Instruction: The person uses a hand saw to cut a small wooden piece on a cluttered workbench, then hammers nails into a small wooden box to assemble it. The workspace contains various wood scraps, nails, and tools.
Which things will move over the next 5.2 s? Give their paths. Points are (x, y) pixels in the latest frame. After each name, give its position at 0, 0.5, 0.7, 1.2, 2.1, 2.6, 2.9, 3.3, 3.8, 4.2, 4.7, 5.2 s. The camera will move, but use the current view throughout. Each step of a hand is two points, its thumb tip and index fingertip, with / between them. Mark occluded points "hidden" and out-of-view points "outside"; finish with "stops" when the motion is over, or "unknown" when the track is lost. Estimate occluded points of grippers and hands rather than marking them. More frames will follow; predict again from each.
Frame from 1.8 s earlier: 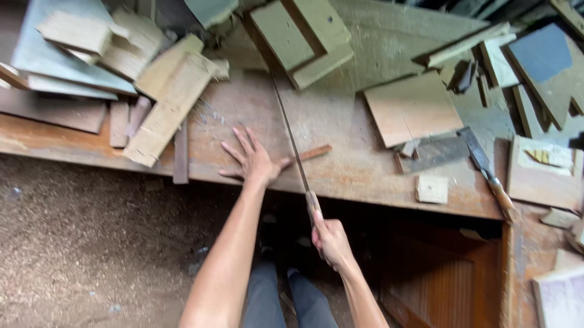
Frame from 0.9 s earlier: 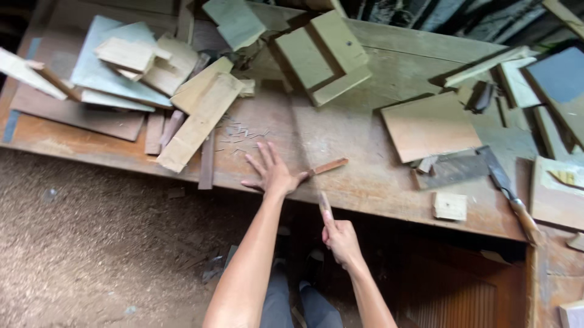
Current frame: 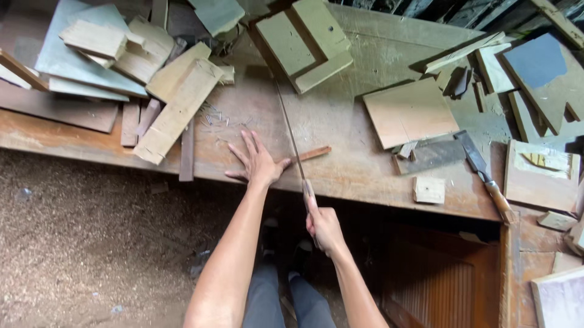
hand saw: (297, 157) (299, 165) (300, 179) (299, 176) (305, 187) (304, 180) (300, 174) (299, 167) (301, 174) (299, 168) (310, 182) (310, 159)
thin wooden strip: (313, 154) (313, 160) (312, 163) (312, 163) (314, 163) (315, 164) (314, 163) (314, 160) (316, 166) (315, 161) stops
left hand: (292, 166)/(252, 134) (290, 169)/(251, 136) (291, 167)/(249, 136) (294, 175)/(254, 142) (295, 172)/(254, 138) (295, 173)/(256, 138) (296, 175)/(255, 139) (294, 171)/(254, 140) (296, 174)/(253, 140) (296, 172)/(252, 141) (294, 169)/(252, 139) (289, 173)/(285, 165)
right hand: (314, 209)/(312, 238) (311, 207)/(309, 236) (310, 209)/(308, 240) (312, 211)/(310, 239) (319, 222)/(319, 251) (318, 213)/(317, 243) (316, 209)/(317, 237) (317, 215)/(316, 243) (315, 212)/(317, 242) (319, 219)/(319, 247) (329, 237)/(328, 267) (327, 207)/(325, 235)

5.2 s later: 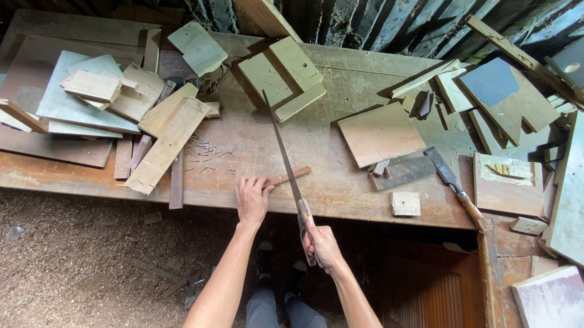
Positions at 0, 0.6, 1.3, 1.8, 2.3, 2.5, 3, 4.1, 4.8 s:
hand saw: (290, 173) (280, 177) (267, 173) (271, 177) (275, 176) (273, 176) (268, 165) (270, 172) (287, 177)
thin wooden strip: (296, 173) (291, 170) (285, 171) (289, 176) (291, 173) (290, 175) (287, 172) (288, 178) (302, 188)
left hand: (272, 187)/(267, 180) (270, 183)/(267, 181) (247, 158)/(244, 160) (251, 153)/(244, 156) (261, 179)/(262, 177) (262, 181)/(260, 178) (259, 180)/(258, 176) (253, 179)/(257, 174) (252, 176)/(246, 165)
right hand: (309, 217)/(309, 245) (298, 212)/(302, 240) (285, 213)/(288, 242) (288, 217)/(290, 245) (289, 213)/(289, 242) (286, 210)/(287, 240) (282, 203)/(282, 231) (284, 205)/(284, 233) (301, 220)/(300, 247)

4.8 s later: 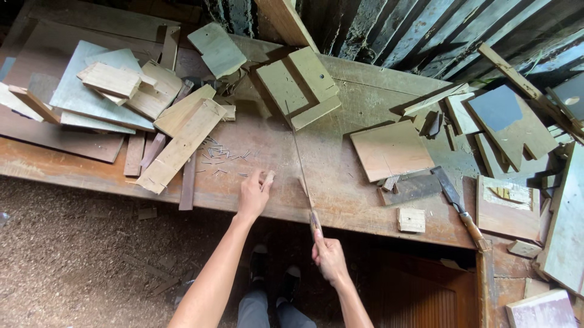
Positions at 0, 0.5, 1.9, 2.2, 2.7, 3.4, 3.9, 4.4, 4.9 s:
hand saw: (305, 187) (309, 160) (305, 143) (305, 143) (305, 143) (305, 143) (305, 143) (305, 143) (289, 142)
short reddish wooden strip: (269, 178) (281, 187) (338, 203) (378, 223) (389, 216) (388, 228) (387, 237) (332, 196) (296, 193)
small pale square wood block: (411, 220) (411, 220) (391, 227) (395, 232) (440, 237) (422, 219) (386, 204) (318, 180) (286, 170)
left hand: (270, 183)/(265, 173) (271, 195)/(270, 190) (332, 199)/(335, 190) (373, 223)/(375, 215) (399, 225)/(393, 215) (413, 222)/(410, 224) (381, 209)/(379, 207) (316, 185)/(314, 185) (290, 191)/(275, 167)
right hand: (317, 230)/(315, 257) (331, 207)/(343, 211) (375, 231)/(407, 228) (376, 234)/(408, 230) (412, 241)/(448, 233) (435, 237)/(443, 232) (397, 219)/(406, 215) (341, 190)/(351, 180) (316, 173)/(332, 143)

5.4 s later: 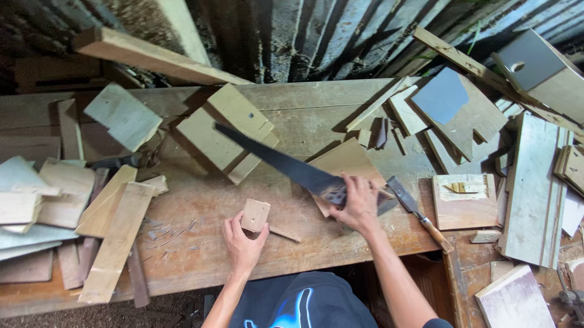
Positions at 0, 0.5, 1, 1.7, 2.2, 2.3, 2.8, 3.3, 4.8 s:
hand saw: (297, 170) (368, 143) (363, 113) stops
small pale square wood block: (255, 215) (303, 196) (294, 196) (269, 198) (239, 207) (236, 211) (229, 226) (232, 216) (241, 205)
square tan plywood board: (351, 166) (351, 166) (351, 165) (412, 141) (386, 156) (391, 156) stops
small metal nail: hidden hidden hidden hidden hidden hidden (321, 186) (267, 218) (426, 238)
left hand: (265, 227)/(243, 213) (315, 207)/(294, 189) (313, 204)/(286, 191) (286, 205)/(260, 198) (257, 212)/(228, 208) (255, 215)/(226, 212) (243, 233)/(214, 224) (235, 234)/(222, 219) (426, 244)/(423, 240)
right hand: (332, 210)/(347, 173) (388, 182)/(410, 157) (382, 183)/(371, 167) (436, 162)/(442, 153) (353, 179)/(354, 172) (335, 186)/(335, 181) (320, 184)/(325, 187) (269, 221)/(272, 215) (434, 233)/(439, 226)

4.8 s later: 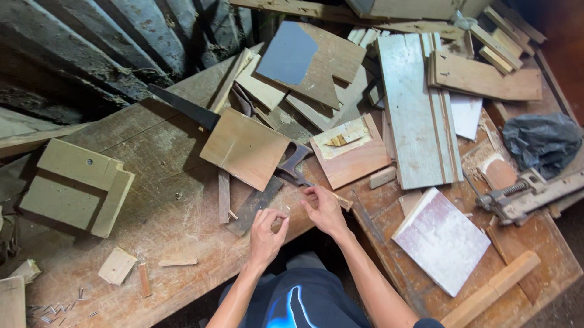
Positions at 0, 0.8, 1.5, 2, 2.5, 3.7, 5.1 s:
claw hammer: outside outside outside outside outside hidden (34, 266)
long pale wooden plank: (11, 303) (11, 303) (11, 303) (11, 303) (11, 303) (11, 303) (33, 309)
small metal nail: (287, 214) (173, 246) (109, 268) (107, 261) (109, 265) outside hidden
left hand: (287, 220)/(285, 218) (174, 248)/(169, 246) (102, 269)/(99, 266) (104, 270)/(100, 267) (104, 273)/(101, 269) outside outside
right hand: (304, 201)/(308, 192) (180, 247)/(179, 241) (109, 267)/(112, 254) (115, 265)/(117, 255) (117, 264)/(117, 256) outside/(37, 325) (67, 299)/(67, 282)

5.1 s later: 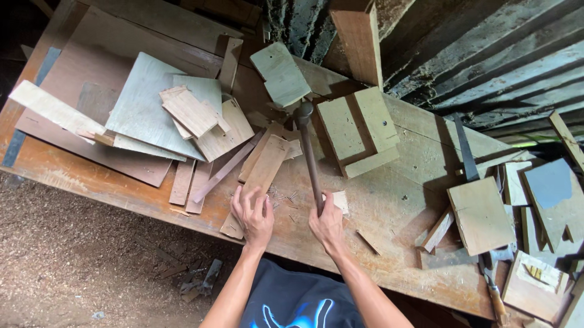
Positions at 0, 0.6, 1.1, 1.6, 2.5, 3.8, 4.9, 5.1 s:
claw hammer: (309, 159) (353, 210) (390, 240) (381, 248) (372, 253) (373, 258) (373, 259) (379, 262)
long pale wooden plank: (260, 178) (250, 192) stops
small metal nail: hidden (311, 207) (335, 205) (337, 206) (340, 206) (340, 210) (338, 213) (339, 215)
left hand: (268, 200)/(265, 197) (310, 209)/(309, 204) (337, 210)/(335, 207) (336, 212)/(336, 208) (339, 212)/(339, 206) (340, 216)/(340, 210) stops
right hand: (314, 203)/(322, 192) (338, 232)/(342, 234) (376, 264)/(374, 263) (368, 274)/(370, 284) (367, 261)/(356, 266) (367, 263)/(355, 272) (366, 263)/(359, 274) (372, 265)/(361, 275)

